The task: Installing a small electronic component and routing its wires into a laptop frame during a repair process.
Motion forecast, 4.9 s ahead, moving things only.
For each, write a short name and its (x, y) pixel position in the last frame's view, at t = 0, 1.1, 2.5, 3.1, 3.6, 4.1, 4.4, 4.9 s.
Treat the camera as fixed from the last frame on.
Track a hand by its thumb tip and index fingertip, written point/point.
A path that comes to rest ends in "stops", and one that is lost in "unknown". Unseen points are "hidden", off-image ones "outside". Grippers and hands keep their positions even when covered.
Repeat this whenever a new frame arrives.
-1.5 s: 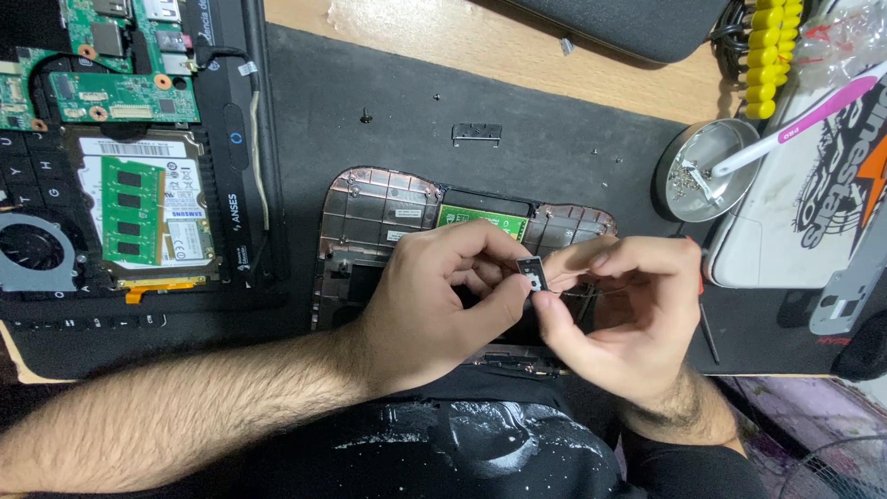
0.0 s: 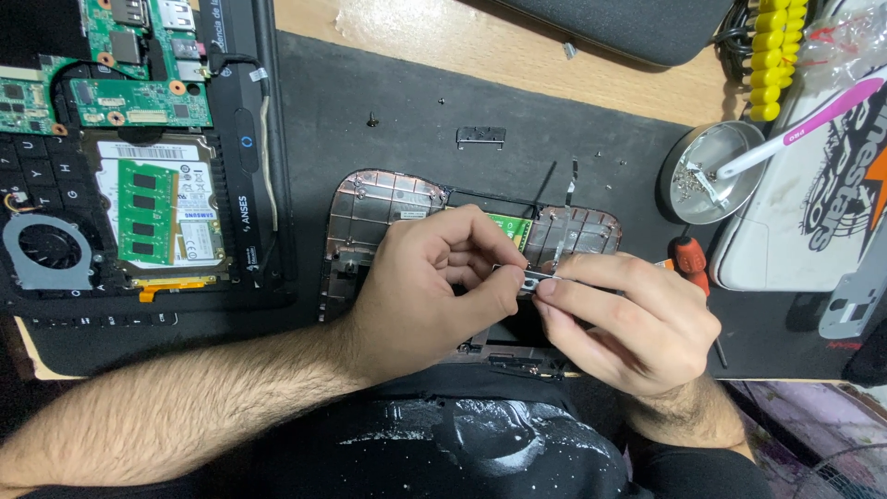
black touchpad button strip with ribbon cable: (536, 280) (537, 291) (554, 300) (558, 314) (562, 319) (564, 323) stops
left hand: (521, 279)/(517, 268) (530, 296)/(528, 286) (539, 304)/(528, 314) (548, 325)/(539, 325) (552, 337)/(543, 327) (555, 342)/(544, 333) (555, 347)/(557, 336) (556, 345)/(554, 334)
right hand: (537, 288)/(545, 286) (539, 295)/(560, 292) (546, 303)/(602, 302) (545, 315)/(616, 320) (546, 322)/(621, 329) (544, 321)/(629, 337) stops

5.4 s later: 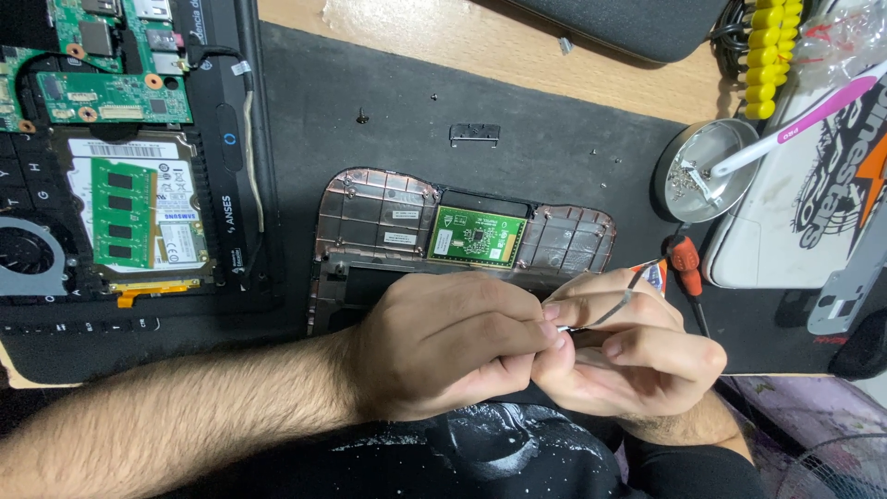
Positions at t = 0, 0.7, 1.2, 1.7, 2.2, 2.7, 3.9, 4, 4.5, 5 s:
black touchpad button strip with ribbon cable: (563, 328) (559, 326) (560, 328) (560, 326) (564, 307) (558, 295) (573, 318) (573, 318) (566, 316) (576, 304)
left hand: (556, 344)/(547, 334) (551, 335)/(541, 334) (549, 339)/(541, 334) (546, 337)/(541, 332) (534, 315)/(542, 315) (524, 294)/(538, 269) (531, 321)/(547, 303) (528, 323)/(547, 312) (537, 316)/(546, 299) (541, 308)/(564, 266)
right hand: (539, 329)/(633, 353) (540, 321)/(630, 347) (538, 328)/(631, 345) (540, 330)/(627, 338) (547, 316)/(615, 303) (548, 306)/(626, 286) (554, 315)/(578, 300) (553, 314)/(574, 301) (545, 314)/(568, 304) (547, 315)/(602, 303)

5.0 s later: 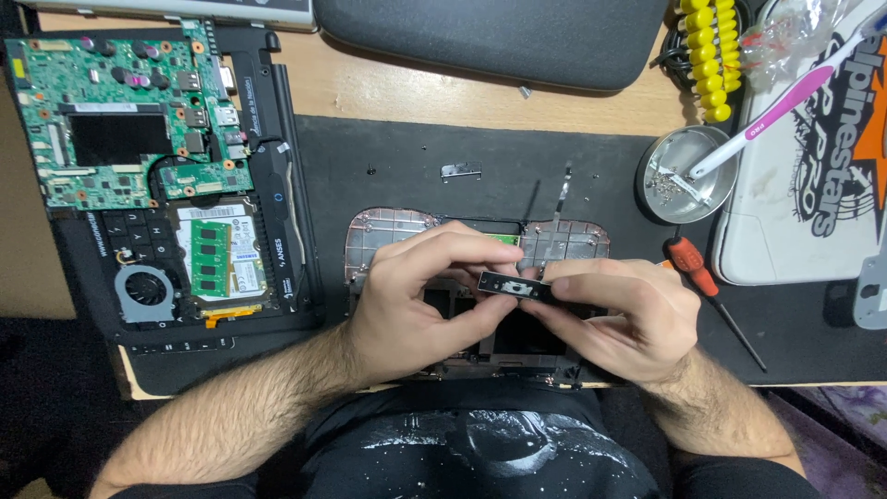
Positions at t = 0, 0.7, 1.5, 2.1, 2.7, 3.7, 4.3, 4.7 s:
left hand: (510, 295)/(517, 255) (505, 289)/(504, 258) (515, 307)/(499, 274) (509, 300)/(511, 297) (504, 298)/(502, 296) (522, 312)/(507, 286) (513, 298)/(508, 273) (511, 290)/(504, 272)
right hand: (526, 306)/(564, 287) (535, 295)/(567, 275) (549, 295)/(562, 266) (540, 301)/(542, 278) (539, 301)/(542, 278) (542, 300)/(553, 280) (547, 290)/(563, 283) (547, 314)/(565, 309)

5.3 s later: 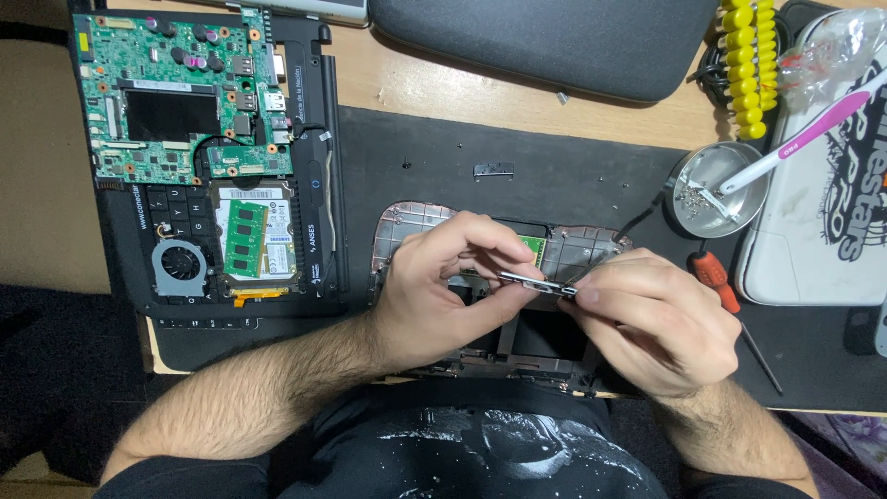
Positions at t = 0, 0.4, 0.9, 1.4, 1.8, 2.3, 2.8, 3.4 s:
black touchpad button strip with ribbon cable: (559, 288) (567, 283) (569, 283) (564, 283) (561, 277) (551, 272) (561, 267) (567, 277)
left hand: (536, 286)/(525, 257) (538, 289)/(529, 255) (540, 284)/(539, 267) (537, 271)/(530, 273) (533, 269)/(528, 262) (524, 261)/(516, 259) (524, 263)/(522, 250) (515, 270)/(522, 269)
right hand: (563, 299)/(589, 296) (572, 289)/(594, 275) (569, 289)/(591, 278) (558, 295)/(586, 288) (557, 294)/(582, 283) (549, 287)/(564, 277) (568, 272)/(583, 261) (566, 282)/(585, 273)

